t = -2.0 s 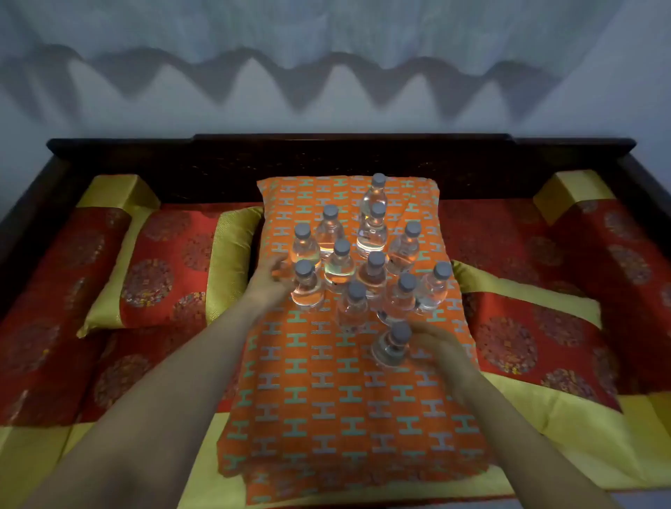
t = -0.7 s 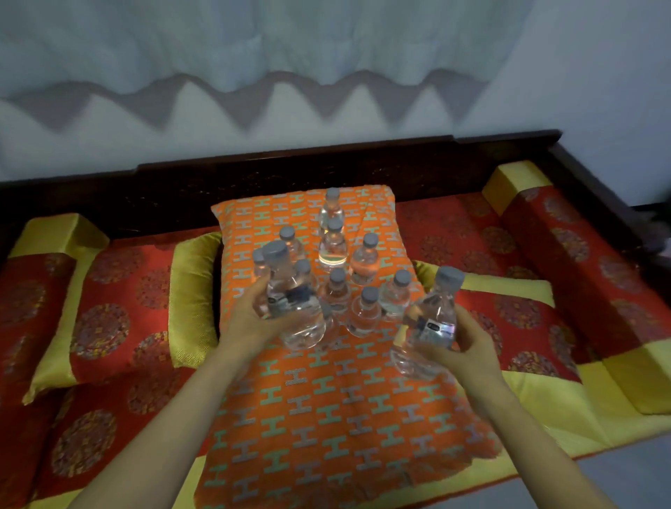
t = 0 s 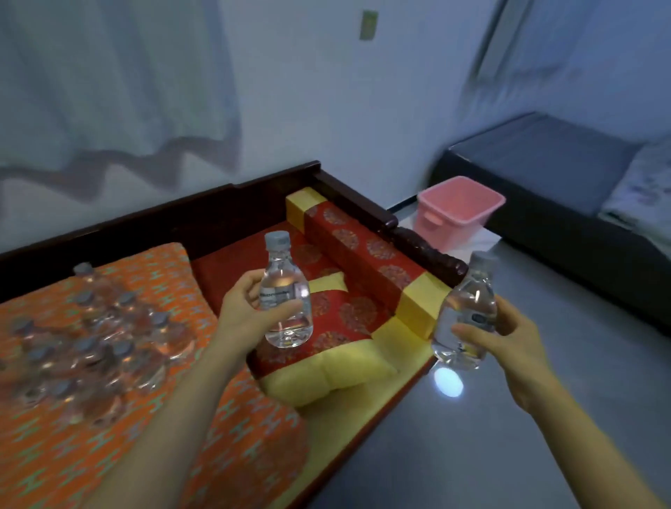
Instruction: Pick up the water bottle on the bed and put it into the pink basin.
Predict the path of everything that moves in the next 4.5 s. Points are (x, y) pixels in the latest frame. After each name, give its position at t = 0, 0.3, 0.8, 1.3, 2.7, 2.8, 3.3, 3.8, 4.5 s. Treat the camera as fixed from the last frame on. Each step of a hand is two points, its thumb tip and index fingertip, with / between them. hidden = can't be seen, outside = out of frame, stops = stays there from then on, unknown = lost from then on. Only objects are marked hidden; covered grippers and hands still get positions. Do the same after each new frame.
clear water bottle with gray cap: (284, 296) (442, 272) (534, 232) (543, 199) (456, 192) (454, 197) (447, 204) (452, 196) (455, 195)
clear water bottle with gray cap: (467, 316) (631, 298) outside (652, 201) (478, 185) (471, 190) (461, 197) (463, 192) (464, 191)
left hand: (300, 310)/(282, 280) (456, 285)/(432, 259) (547, 243)/(525, 219) (552, 207)/(536, 191) (468, 196)/(452, 191) (463, 200)/(449, 194) (454, 207)/(444, 201) (457, 196)/(450, 191) (459, 197)/(455, 193)
right hand: (452, 334)/(464, 299) (603, 310)/(635, 277) (652, 261)/outside (636, 211)/(654, 192) (475, 190)/(475, 184) (467, 195)/(470, 189) (457, 203)/(458, 193) (465, 191)/(460, 191) (466, 188)/(462, 190)

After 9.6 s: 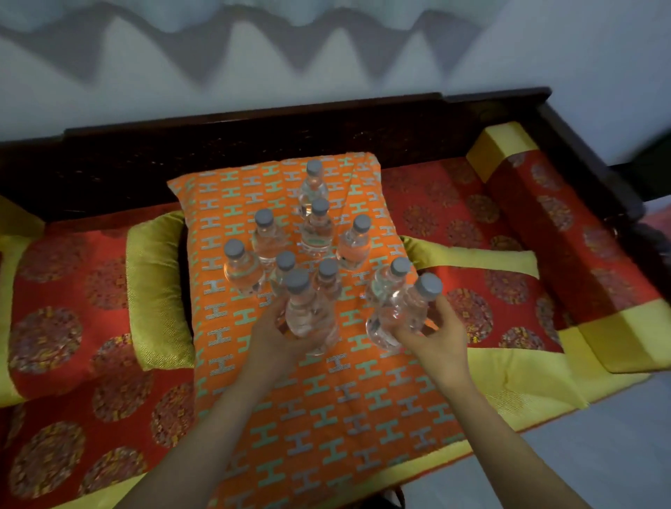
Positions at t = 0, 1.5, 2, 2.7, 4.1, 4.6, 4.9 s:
clear water bottle with gray cap: (309, 314) outside outside outside outside outside outside
clear water bottle with gray cap: (404, 315) outside outside outside outside outside outside
left hand: (330, 332)/(308, 295) outside outside outside outside outside outside
right hand: (386, 325)/(406, 294) outside outside outside outside outside outside

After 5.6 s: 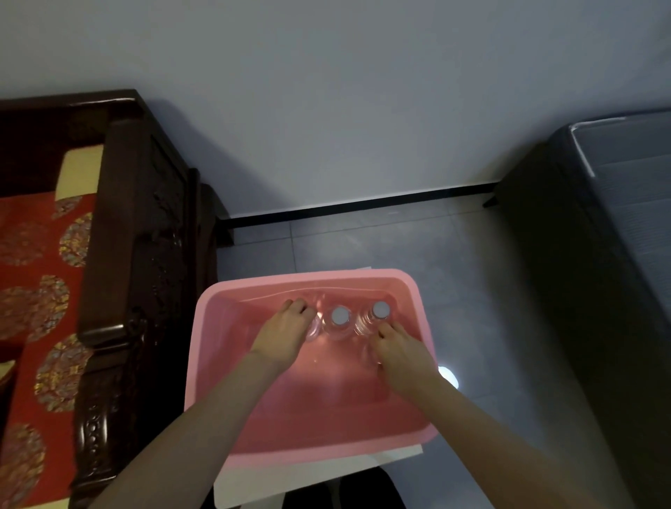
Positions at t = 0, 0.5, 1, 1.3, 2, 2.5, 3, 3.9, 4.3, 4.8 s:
left hand: (297, 331)/(311, 315) (202, 240)/(172, 189) unknown
right hand: (385, 357)/(370, 339) (346, 192)/(355, 150) unknown

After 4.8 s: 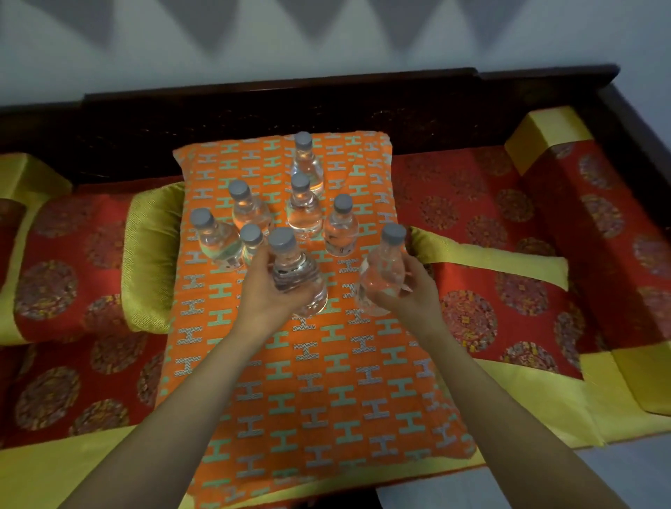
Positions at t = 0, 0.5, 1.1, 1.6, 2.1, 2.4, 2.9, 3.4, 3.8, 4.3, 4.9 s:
clear water bottle with gray cap: (297, 276) (311, 290) outside outside outside outside outside outside outside outside outside
clear water bottle with gray cap: (382, 273) (504, 330) outside hidden outside outside outside outside outside outside outside
left hand: (321, 289)/(293, 249) (334, 318)/(308, 269) outside outside outside outside outside outside outside outside outside
right hand: (366, 291)/(384, 255) (484, 358)/(506, 307) outside unknown

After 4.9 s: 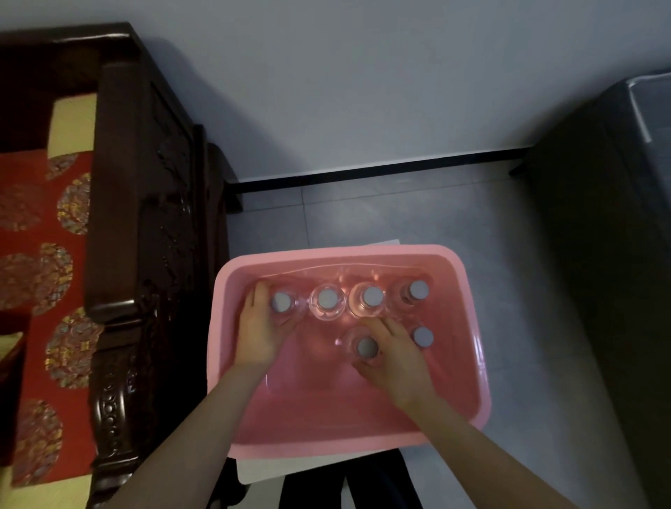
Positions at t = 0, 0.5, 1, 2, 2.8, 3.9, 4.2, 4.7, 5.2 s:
clear water bottle with gray cap: (361, 346) (370, 345) (388, 393) hidden hidden hidden hidden hidden hidden
left hand: (305, 309)/(283, 288) (292, 312)/(286, 297) (207, 279)/(178, 237) unknown
right hand: (358, 365)/(357, 327) (380, 349)/(369, 333) (350, 245)/(360, 192) unknown

